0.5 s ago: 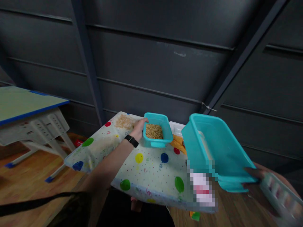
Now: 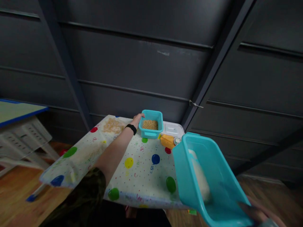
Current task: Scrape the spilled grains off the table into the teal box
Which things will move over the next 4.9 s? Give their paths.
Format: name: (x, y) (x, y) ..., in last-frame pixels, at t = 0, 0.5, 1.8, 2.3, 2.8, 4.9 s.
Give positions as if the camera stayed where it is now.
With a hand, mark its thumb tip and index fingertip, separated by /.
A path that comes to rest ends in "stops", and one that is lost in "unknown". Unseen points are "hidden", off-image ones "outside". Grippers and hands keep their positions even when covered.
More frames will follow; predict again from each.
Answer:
teal box of white rice: hidden (182, 179) outside (80, 218) (76, 215) (75, 224)
white slotted plastic scraper: hidden outside hidden (118, 138) (116, 142) (121, 156)
left hand: (144, 110)/(144, 110) (139, 120)/(137, 119) outside (64, 222)/outside (66, 223)/(44, 226) outside

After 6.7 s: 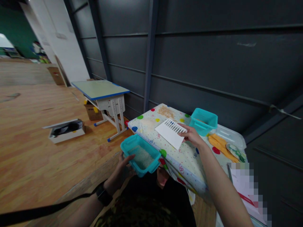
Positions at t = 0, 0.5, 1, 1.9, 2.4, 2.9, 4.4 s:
teal box of white rice: (141, 155) (139, 153) (138, 152) (137, 151) (138, 151) hidden (135, 151)
white slotted plastic scraper: (171, 133) (161, 138) (172, 128) (159, 136) (162, 133) (162, 132) (167, 117)
right hand: (177, 135)/(175, 124) (169, 139)/(165, 128) (176, 131)/(177, 122) (165, 137)/(162, 128) (167, 135)/(166, 126) (168, 133)/(167, 125) (172, 118)/(172, 112)

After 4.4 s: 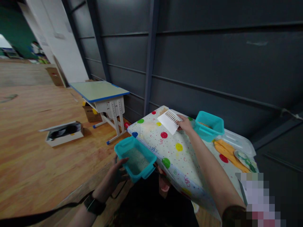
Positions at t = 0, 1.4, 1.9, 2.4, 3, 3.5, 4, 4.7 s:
white slotted plastic scraper: (169, 121) (168, 136) (169, 140) (164, 143) (170, 139) (165, 148) (171, 150) (171, 150)
right hand: (175, 122)/(175, 115) (173, 136)/(174, 127) (175, 140)/(174, 130) (171, 144)/(170, 134) (175, 139)/(176, 133) (172, 149)/(172, 141) (209, 157)/(215, 151) (215, 161)/(220, 157)

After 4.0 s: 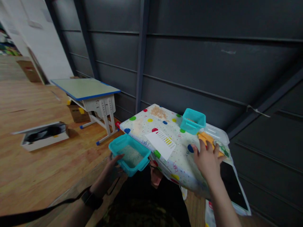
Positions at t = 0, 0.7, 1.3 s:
right hand: (193, 146)/(198, 141) (198, 150)/(202, 146) (165, 146)/(171, 142)

